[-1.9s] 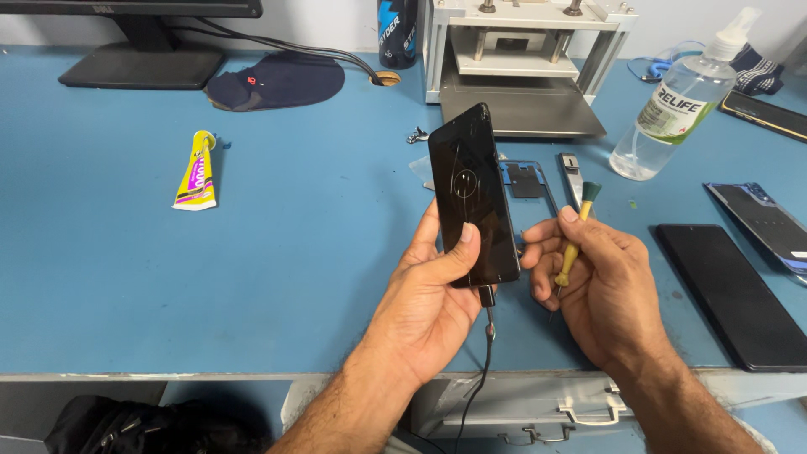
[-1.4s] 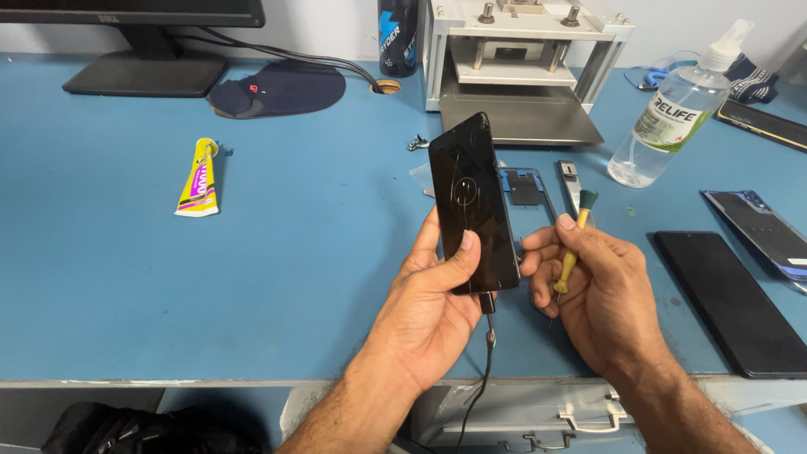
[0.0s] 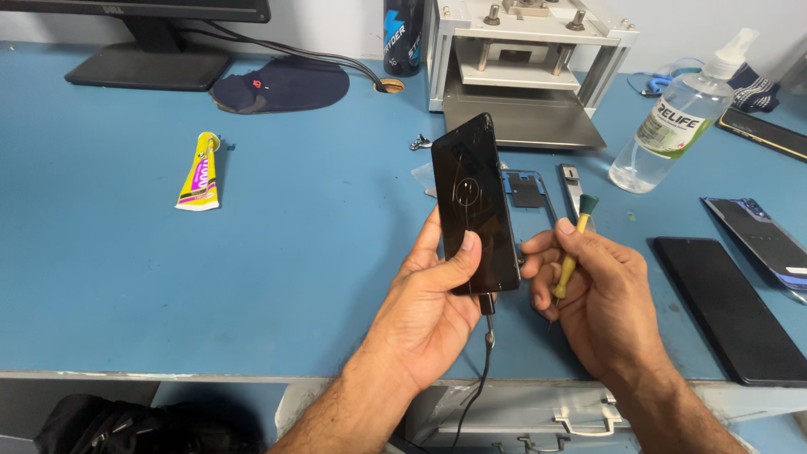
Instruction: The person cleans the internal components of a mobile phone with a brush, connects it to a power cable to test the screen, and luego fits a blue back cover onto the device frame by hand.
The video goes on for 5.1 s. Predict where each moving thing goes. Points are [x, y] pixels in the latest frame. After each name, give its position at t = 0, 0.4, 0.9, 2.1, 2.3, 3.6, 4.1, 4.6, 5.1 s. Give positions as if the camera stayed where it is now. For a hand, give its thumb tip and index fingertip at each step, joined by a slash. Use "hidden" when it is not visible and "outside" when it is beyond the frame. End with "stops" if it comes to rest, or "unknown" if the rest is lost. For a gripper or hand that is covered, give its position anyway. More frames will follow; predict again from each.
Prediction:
yellow screwdriver with green cap: [569, 262] [570, 267] [570, 263] [570, 264] [570, 263] [571, 261] [570, 260] [572, 260] [585, 260]
right hand: [571, 225]/[532, 249] [580, 222]/[536, 246] [575, 222]/[533, 248] [577, 222]/[531, 249] [576, 222]/[530, 248] [583, 217]/[533, 246] [577, 221]/[533, 247] [579, 219]/[534, 247] [615, 208]/[550, 239]

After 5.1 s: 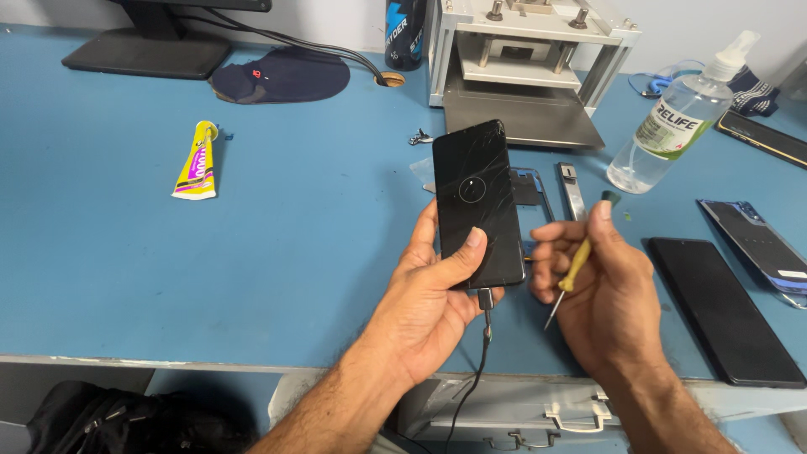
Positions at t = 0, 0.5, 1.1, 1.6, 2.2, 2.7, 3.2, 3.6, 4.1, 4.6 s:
black smartphone with cracked screen: [478, 204] [485, 204] [482, 204] [477, 206] [471, 208] [480, 216] [470, 203] [424, 189] [439, 195] [443, 197]
black charging cable: [483, 362] [483, 371] [480, 375] [476, 377] [502, 376] [502, 380] [484, 377] [434, 378] [451, 383] [455, 384]
yellow screwdriver with green cap: [579, 260] hidden hidden [634, 222] [629, 235] [629, 235] [629, 219] [584, 166] [525, 199] [519, 196]
left hand: [475, 232]/[464, 192] [479, 235]/[471, 192] [478, 235]/[470, 193] [472, 234]/[465, 192] [489, 245]/[454, 204] [508, 257]/[458, 197] [461, 230]/[475, 199] [421, 248]/[464, 186] [439, 264]/[460, 219] [443, 262]/[468, 208]
right hand: [611, 209]/[545, 239] [780, 84]/[727, 133] [674, 130]/[672, 131] [638, 248]/[646, 215] [561, 238]/[549, 243] [533, 260]/[518, 267] [624, 228]/[644, 233] [614, 147]/[610, 165] [532, 188]/[507, 169] [526, 188]/[503, 167]

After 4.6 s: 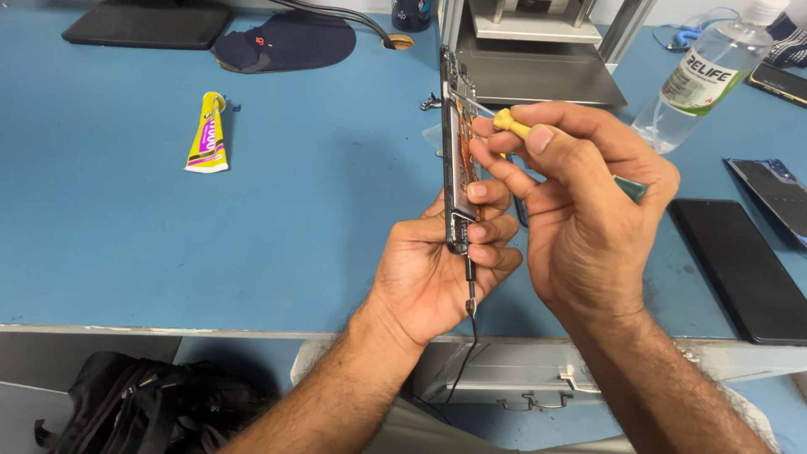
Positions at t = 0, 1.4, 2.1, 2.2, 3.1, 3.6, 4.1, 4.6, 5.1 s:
black smartphone with cracked screen: [460, 150] [500, 171] [502, 171] [504, 171] [501, 166] stops
black charging cable: [475, 334] [498, 341] [500, 343] [502, 342] [506, 339] [507, 335] [511, 333] stops
yellow screwdriver with green cap: [542, 139] [584, 177] [587, 176] [599, 167] [643, 183] stops
blue phone back frame: [521, 208] [521, 208] [521, 208] [521, 208] [521, 208] [548, 181] [551, 183] [554, 169] [557, 161]
left hand: [461, 215]/[486, 161] [495, 200]/[463, 151] [497, 200]/[464, 152] [497, 198]/[467, 151] [494, 198]/[468, 150] [495, 198]/[461, 149] [505, 199]/[460, 146] [500, 195]/[456, 147] [499, 193]/[455, 147]
right hand: [548, 133]/[524, 113] [596, 173]/[579, 158] [601, 170]/[582, 156] [613, 166]/[594, 151] [621, 175]/[625, 170] [526, 218]/[581, 185] [542, 213]/[584, 172] [541, 217]/[592, 181] [546, 224]/[587, 185]

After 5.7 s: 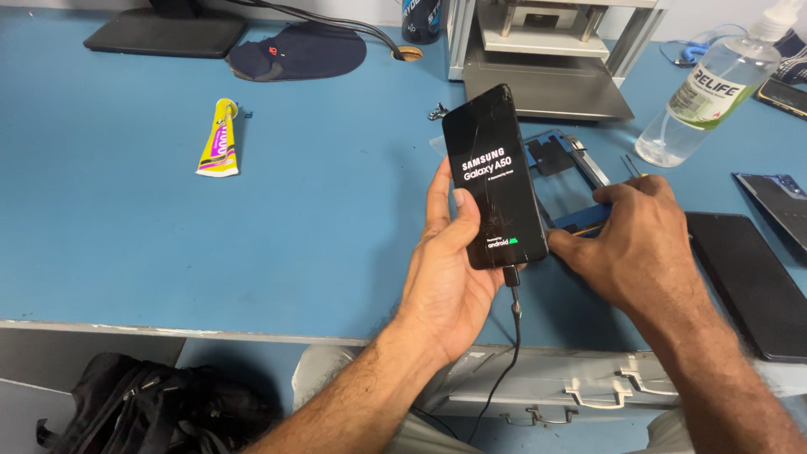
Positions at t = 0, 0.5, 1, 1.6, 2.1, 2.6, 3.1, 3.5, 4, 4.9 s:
black smartphone with cracked screen: [494, 178] [492, 180] [496, 180] [495, 185] [449, 192] [451, 208] [463, 207] [469, 206] [491, 218] [530, 250]
black charging cable: [516, 348] [514, 352] [513, 348] [509, 348] [486, 356] [500, 358] [503, 384] [506, 385] [531, 364] [576, 397]
blue phone back frame: [566, 182] [584, 144] [607, 132] [619, 131] [563, 141] [507, 150] [466, 209] [471, 207] [492, 219] [530, 252]
left hand: [461, 190]/[458, 155] [442, 183]/[465, 152] [433, 179]/[465, 146] [476, 203]/[459, 167] [404, 181]/[466, 162] [404, 186]/[471, 167] [410, 189]/[472, 164] [414, 189]/[480, 167] [479, 221]/[515, 187] [448, 166]/[506, 190]
right hand: [557, 236]/[607, 200] [573, 212]/[609, 191] [609, 206]/[604, 192] [622, 206]/[613, 194] [572, 230]/[573, 205] [504, 250]/[533, 211] [453, 289]/[512, 231] [443, 294]/[511, 223] [539, 183]/[540, 198] [513, 152]/[513, 171]

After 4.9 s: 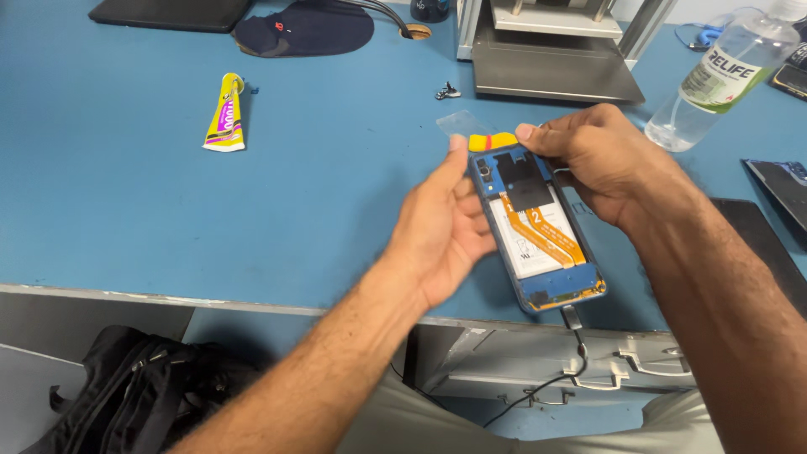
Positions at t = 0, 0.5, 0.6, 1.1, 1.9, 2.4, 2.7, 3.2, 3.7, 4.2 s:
black smartphone with cracked screen: [536, 228] [532, 221] [524, 214] [516, 202] [509, 201] [502, 185] [510, 177] [500, 166] [523, 152] [516, 154]
black charging cable: [575, 373] [594, 368] [575, 353] [571, 339] [565, 343] [559, 336] [561, 328] [554, 326] [577, 320] [575, 333]
blue phone back frame: [536, 228] [532, 221] [524, 214] [516, 202] [509, 201] [502, 185] [510, 177] [500, 166] hidden hidden
left hand: [456, 139]/[515, 166] [462, 144]/[479, 157] [457, 140]/[474, 155] [446, 129]/[469, 145] [470, 172]/[480, 183] [480, 190]/[486, 203] [488, 180]/[501, 198] [517, 190]/[512, 204] [493, 139]/[445, 106] [492, 145]/[480, 118]
right hand: [523, 127]/[523, 149] [513, 127]/[500, 153] [518, 130]/[505, 148] [532, 157]/[511, 163] [548, 177]/[525, 180] [553, 180]/[524, 190] [563, 182]/[539, 192] [554, 178]/[526, 192] [550, 179]/[506, 196] [550, 179]/[516, 196]

